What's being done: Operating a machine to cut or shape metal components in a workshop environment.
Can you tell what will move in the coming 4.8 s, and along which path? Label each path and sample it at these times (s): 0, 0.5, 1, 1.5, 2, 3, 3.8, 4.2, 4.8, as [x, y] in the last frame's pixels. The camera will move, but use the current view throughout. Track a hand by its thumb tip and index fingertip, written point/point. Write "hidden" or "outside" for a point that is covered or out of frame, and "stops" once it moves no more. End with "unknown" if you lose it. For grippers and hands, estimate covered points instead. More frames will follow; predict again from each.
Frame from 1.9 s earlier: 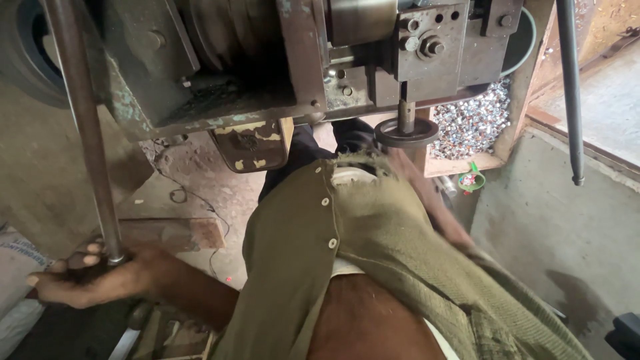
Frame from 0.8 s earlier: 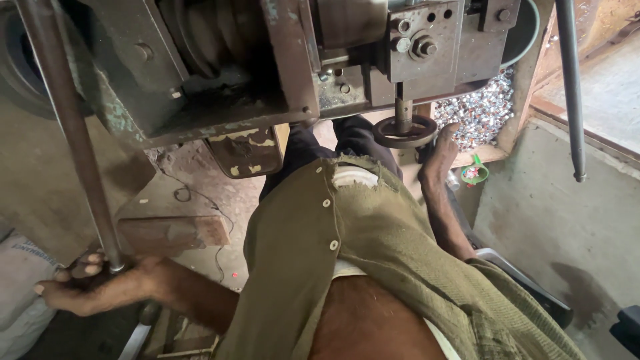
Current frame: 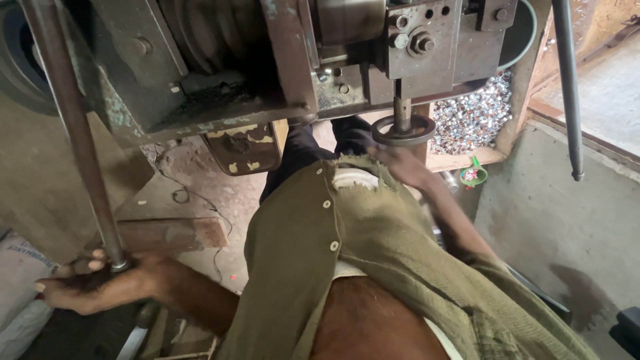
left hand: [52, 291]/[75, 270] [35, 291]/[60, 270] [38, 289]/[67, 273] [43, 292]/[76, 270] [72, 299]/[55, 271] [41, 289]/[61, 272] [43, 293]/[72, 268] [45, 298]/[73, 269] [84, 278]/[48, 273]
right hand: [392, 151]/[381, 150] [391, 156]/[389, 138] [402, 142]/[393, 145] [463, 128]/[425, 133] [457, 126]/[420, 129] [388, 138]/[380, 131] [449, 128]/[419, 127] [460, 126]/[423, 133] [419, 132]/[417, 125]

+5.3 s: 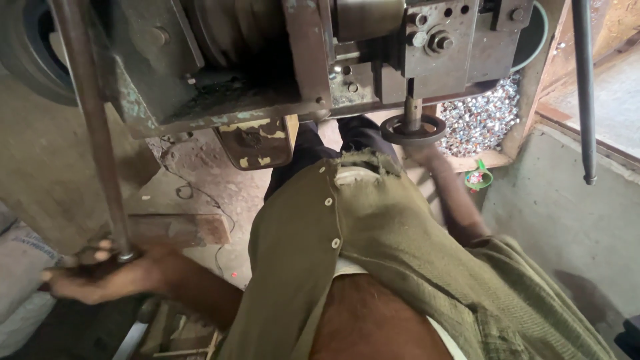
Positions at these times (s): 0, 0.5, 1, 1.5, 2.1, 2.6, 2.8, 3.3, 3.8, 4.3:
left hand: [101, 251]/[55, 276] [61, 288]/[58, 263] [53, 290]/[76, 268] [58, 300]/[77, 264] [101, 266]/[62, 270] [52, 285]/[78, 264] [61, 291]/[82, 265] [59, 295]/[72, 265] [69, 293]/[76, 266] [99, 254]/[55, 276]
right hand: [395, 138]/[392, 134] [393, 145]/[394, 139] [464, 134]/[429, 130] [433, 134]/[412, 146] [385, 144]/[386, 145] [408, 151]/[407, 141] [407, 142]/[412, 126] [459, 135]/[428, 128] [473, 132]/[434, 144] [425, 141]/[421, 134]

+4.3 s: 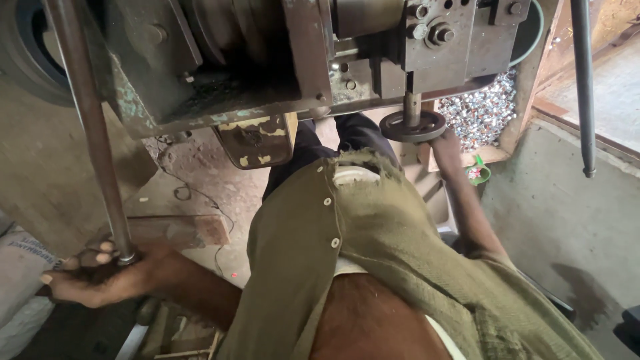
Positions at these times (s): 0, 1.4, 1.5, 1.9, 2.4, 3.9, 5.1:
left hand: [91, 255]/[45, 278] [91, 250]/[43, 276] [89, 263]/[44, 276] [73, 287]/[48, 267] [97, 255]/[43, 273] [49, 298]/[65, 263] [117, 244]/[66, 277]
right hand: [422, 135]/[418, 128] [457, 125]/[425, 119] [463, 126]/[429, 122] [464, 125]/[426, 134] [421, 136]/[415, 131] [462, 127]/[425, 125] [395, 131]/[392, 125]

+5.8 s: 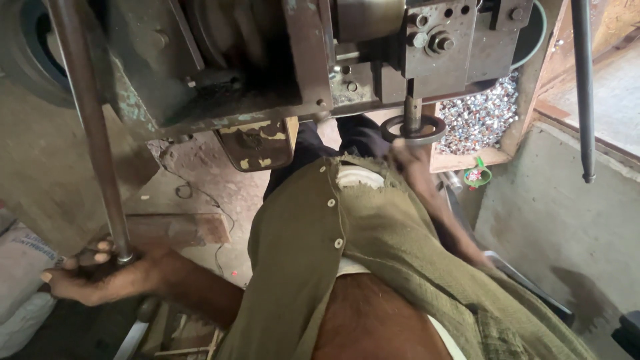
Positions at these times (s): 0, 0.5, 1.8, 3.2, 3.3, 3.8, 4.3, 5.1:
long steel lever: [95, 127] [93, 129] [93, 126] [95, 131] [99, 132] [96, 128] [94, 124] [97, 99]
left hand: [78, 284]/[47, 274] [49, 292]/[78, 267] [100, 248]/[41, 284] [54, 290]/[77, 264] [62, 289]/[76, 262] [88, 289]/[65, 265] [100, 238]/[50, 276] [90, 241]/[39, 269]
right hand: [398, 140]/[397, 141] [468, 132]/[433, 135] [386, 145]/[384, 133] [439, 131]/[417, 139] [403, 135]/[395, 142] [393, 146]/[391, 149] [399, 150]/[400, 141] [458, 123]/[426, 121]

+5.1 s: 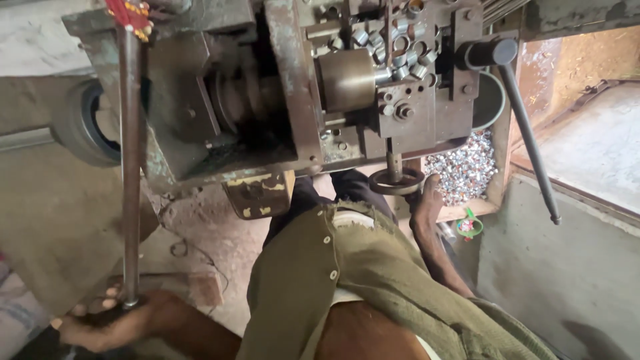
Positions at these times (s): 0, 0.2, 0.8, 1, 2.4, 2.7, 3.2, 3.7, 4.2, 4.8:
left hand: [110, 297]/[62, 325] [108, 289]/[58, 321] [107, 286]/[72, 311] [121, 286]/[79, 312] [108, 298]/[64, 317] [108, 293]/[72, 315] [116, 287]/[73, 315] [117, 295]/[76, 321] [88, 321]/[63, 320] [108, 297]/[65, 325]
right hand: [438, 175]/[411, 174] [439, 172]/[412, 186] [386, 182]/[385, 176] [397, 186]/[389, 189] [436, 173]/[411, 178] [438, 170]/[418, 196] [405, 185]/[403, 186] [384, 183]/[381, 181] [376, 194]/[379, 183] [437, 174]/[409, 189]

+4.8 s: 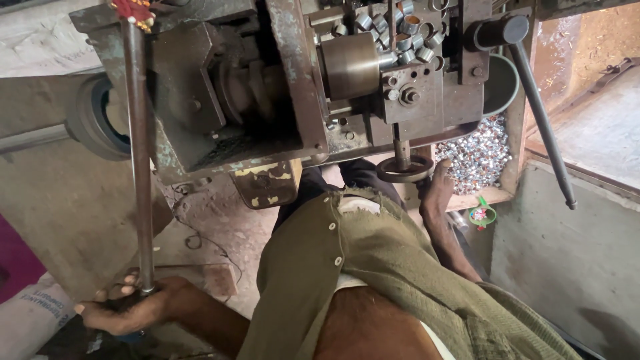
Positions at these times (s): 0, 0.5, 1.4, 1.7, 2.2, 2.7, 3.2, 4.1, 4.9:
left hand: [120, 283]/[79, 309] [121, 288]/[81, 310] [122, 293]/[83, 299] [115, 282]/[74, 303] [120, 278]/[81, 306] [126, 278]/[85, 307] [123, 278]/[83, 304] [113, 297]/[77, 296] [115, 290]/[78, 303]
right hand: [449, 161]/[420, 176] [407, 166]/[405, 168] [384, 184]/[388, 175] [402, 176]/[400, 165] [447, 160]/[420, 165] [448, 160]/[424, 178] [412, 180]/[406, 180] [386, 180]/[390, 170] [453, 159]/[424, 175]

